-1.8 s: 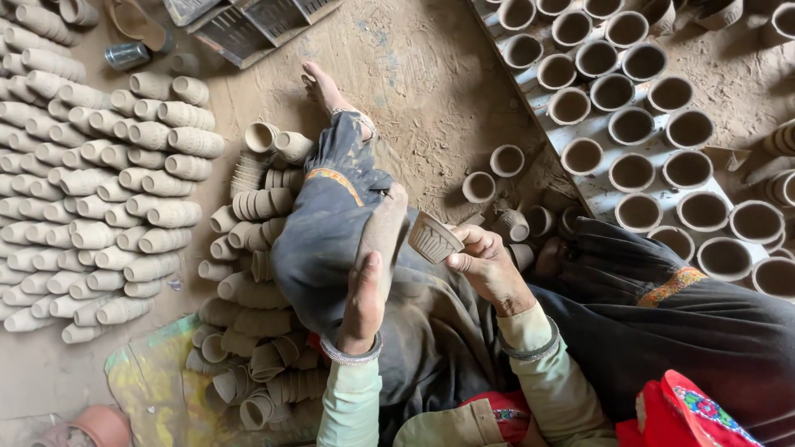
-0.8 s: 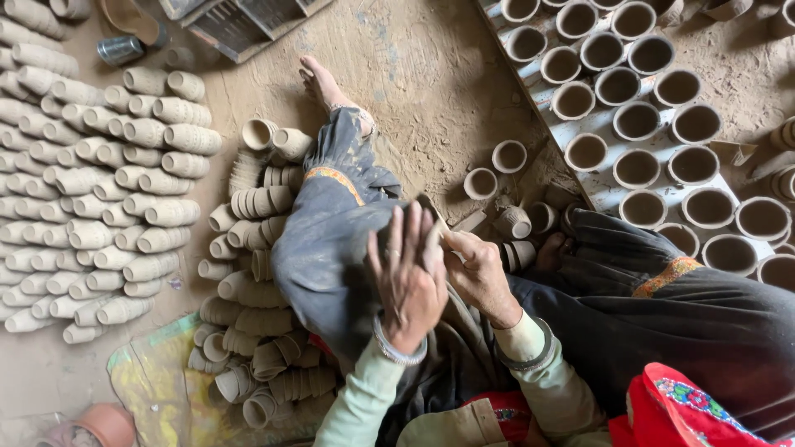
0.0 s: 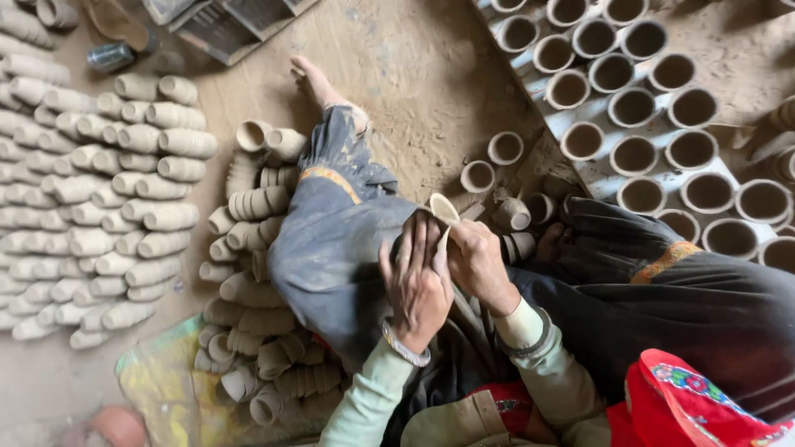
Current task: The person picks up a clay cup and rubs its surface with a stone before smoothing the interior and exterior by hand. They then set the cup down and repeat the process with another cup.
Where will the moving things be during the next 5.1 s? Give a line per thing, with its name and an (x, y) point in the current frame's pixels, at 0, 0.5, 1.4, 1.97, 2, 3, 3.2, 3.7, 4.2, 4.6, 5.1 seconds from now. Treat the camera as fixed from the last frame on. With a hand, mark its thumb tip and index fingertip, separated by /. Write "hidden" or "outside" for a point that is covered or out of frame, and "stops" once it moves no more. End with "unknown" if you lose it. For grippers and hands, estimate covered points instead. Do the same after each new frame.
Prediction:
small ribbed clay cup: (443, 211) (421, 232) (444, 217) (427, 239) (425, 240) (445, 231) (424, 241) (433, 234) (425, 237) (427, 233) (429, 229)
flat grey smoothing stone: (430, 242) (381, 232) (414, 228) (396, 219) (396, 219) (417, 222) (402, 230) (410, 223) (403, 225) (414, 239) (409, 209)
left hand: (439, 250)/(437, 220) (376, 237)/(378, 199) (439, 246)/(431, 213) (397, 223)/(407, 198) (392, 222)/(408, 198) (438, 241)/(432, 206) (398, 220)/(417, 196) (430, 232)/(423, 198) (400, 218)/(416, 200) (454, 252)/(447, 214) (411, 212)/(412, 187)
right hand: (442, 245)/(440, 228) (435, 256)/(428, 238) (437, 247)/(436, 231) (432, 261)/(428, 243) (431, 262)/(426, 244) (438, 254)/(437, 238) (429, 265)/(424, 237) (435, 254)/(432, 237) (430, 264)/(425, 234) (439, 251)/(441, 233) (437, 258)/(439, 242)

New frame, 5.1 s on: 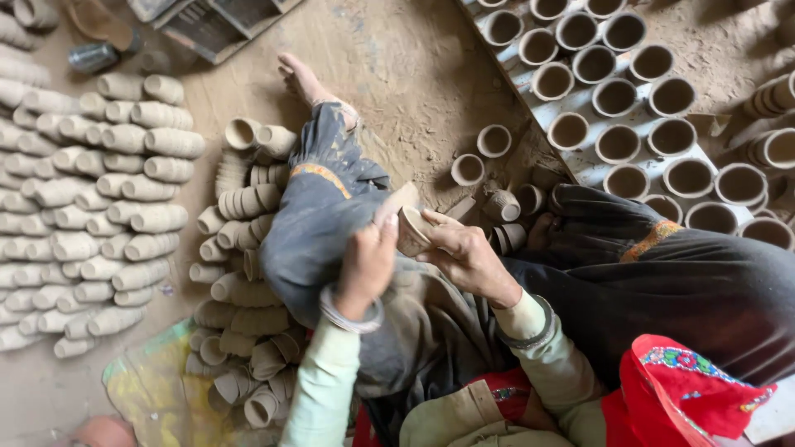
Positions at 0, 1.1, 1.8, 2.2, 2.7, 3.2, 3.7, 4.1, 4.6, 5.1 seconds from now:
small ribbed clay cup: (414, 232) (404, 241) (421, 225) (421, 222) (422, 219) (415, 227) (404, 232) (404, 234) (405, 234) (397, 245)
flat grey smoothing stone: (393, 214) (382, 228) (371, 231) (383, 238) (381, 241) (377, 241) (369, 205) (365, 208) (377, 209) (364, 211)
left hand: (394, 217)/(394, 192) (362, 235)/(382, 219) (355, 248)/(375, 227) (385, 256)/(403, 261) (385, 262)/(398, 246) (376, 264)/(385, 236) (392, 219)/(381, 178) (388, 223)/(370, 177) (363, 228)/(384, 202) (370, 233)/(366, 191)
right hand: (423, 260)/(424, 245) (420, 261)/(409, 248) (441, 238)/(426, 217) (452, 216)/(423, 202) (453, 212)/(423, 197) (430, 249)/(418, 225) (411, 258)/(402, 233) (410, 251)/(404, 238) (414, 261)/(404, 237) (410, 264)/(401, 248)

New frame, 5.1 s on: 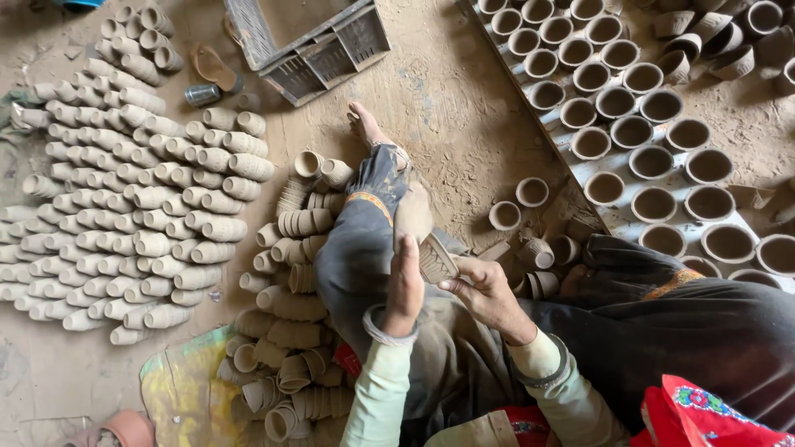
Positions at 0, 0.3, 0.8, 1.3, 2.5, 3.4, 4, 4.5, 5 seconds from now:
small ribbed clay cup: (436, 260) (437, 254) (442, 252) (439, 253) (447, 258) (454, 240) (451, 257) (454, 248) (435, 271)
flat grey smoothing stone: (412, 221) (412, 231) (414, 234) (418, 234) (412, 240) (415, 252) (412, 256) (439, 254) (416, 236)
left hand: (416, 240)/(416, 205) (420, 251)/(415, 215) (425, 256)/(416, 220) (406, 247)/(428, 236) (404, 251)/(424, 242) (408, 269)/(420, 245) (405, 276)/(416, 249) (433, 252)/(431, 212) (400, 263)/(423, 252)
right hand: (446, 278)/(439, 262) (446, 273)/(441, 258) (442, 276)/(438, 256) (450, 281)/(445, 249) (458, 281)/(448, 259) (483, 245)/(457, 223) (467, 273)/(456, 254) (452, 278)/(445, 263) (454, 280)/(447, 265)

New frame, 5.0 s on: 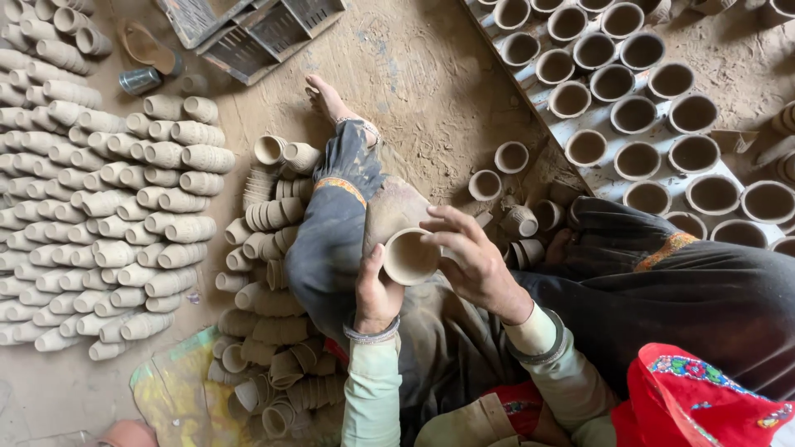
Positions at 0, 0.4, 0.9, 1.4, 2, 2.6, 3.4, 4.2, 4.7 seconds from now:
small ribbed clay cup: (411, 256) (414, 243) (449, 228) (439, 245) (412, 235) (432, 245) (431, 237) (437, 218) (454, 229)
flat grey smoothing stone: (390, 217) (389, 215) (380, 232) (376, 283) (390, 263) (397, 281) (412, 273) (380, 289) (404, 277)
left hand: (377, 248)/(400, 232) (375, 244)/(399, 224) (379, 255)/(384, 227) (446, 278)/(445, 248) (427, 245)/(428, 240) (449, 276)/(452, 248) (428, 264)/(420, 241) (431, 265)/(423, 247) (445, 265)/(440, 240)
right hand: (433, 262)/(422, 248) (433, 252)/(426, 212) (469, 203)/(432, 209) (455, 219)/(427, 227) (415, 228)/(401, 229) (420, 217)/(411, 225) (427, 207)/(410, 218) (445, 181)/(423, 194) (450, 197)/(432, 208)

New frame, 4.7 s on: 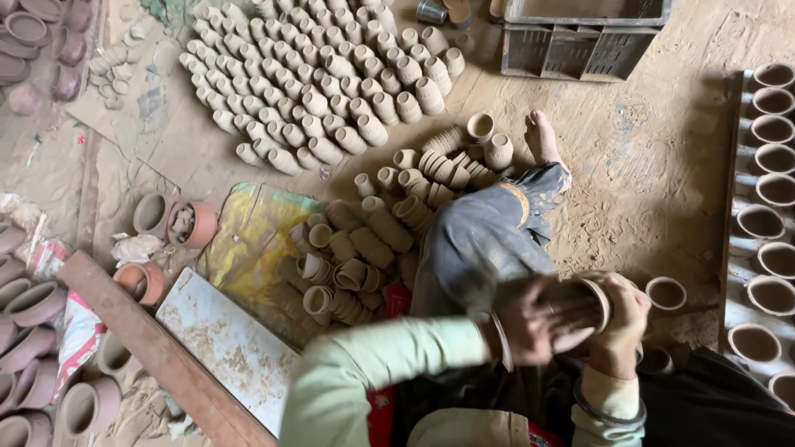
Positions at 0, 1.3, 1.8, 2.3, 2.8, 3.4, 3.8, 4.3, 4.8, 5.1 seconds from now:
small ribbed clay cup: (589, 307) (605, 322) (627, 319) (597, 317) (587, 319) (593, 324) (598, 328) (604, 332) (628, 329) (620, 299)
flat grey smoothing stone: (528, 302) (568, 260) (552, 231) (576, 283) (578, 271) (605, 321) (615, 319) (611, 278) (555, 279) (558, 282)
left hand: (570, 323)/(592, 303) (576, 313)/(607, 312) (555, 241)/(577, 216) (605, 325)/(621, 282) (614, 321)/(639, 283) (628, 378)/(668, 342) (642, 378)/(684, 345) (629, 309)/(659, 274) (545, 278)/(562, 267) (545, 276)/(566, 262)
right hand: (612, 282)/(585, 276) (643, 308)/(615, 300) (658, 302)/(615, 293) (630, 303)/(602, 285) (612, 320)/(608, 301) (625, 362)/(653, 330) (638, 366)/(659, 335) (664, 366)/(661, 329) (660, 320)/(622, 297) (672, 310)/(641, 272)

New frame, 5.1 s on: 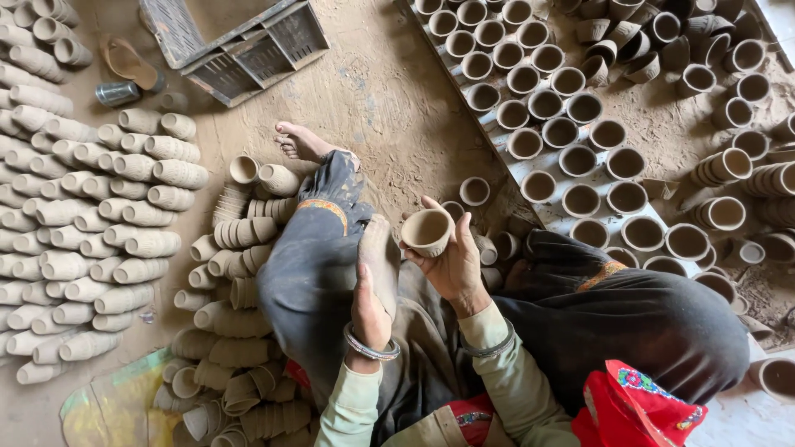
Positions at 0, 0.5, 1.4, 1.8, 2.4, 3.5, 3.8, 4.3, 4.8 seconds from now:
small ribbed clay cup: (427, 232) (418, 220) (427, 234) (427, 215) (398, 245) (415, 226) (377, 293) (270, 360) hidden
flat grey smoothing stone: (378, 258) (375, 257) (366, 253) (395, 256) (374, 230) (402, 312) (389, 333) (299, 390) outside
left hand: (361, 265)/(374, 235) (359, 263)/(373, 229) (366, 270)/(364, 222) (402, 272)/(385, 232) (360, 260)/(363, 221) (391, 328)/(399, 286) (391, 356)/(391, 321) (295, 404)/(293, 378) outside
right hand: (462, 212)/(424, 201) (451, 211)/(407, 214) (430, 231)/(424, 200) (448, 208)/(435, 178) (413, 241)/(420, 224) (450, 213)/(423, 196) (415, 260)/(387, 237) (443, 208)/(454, 191) (435, 212)/(444, 211)

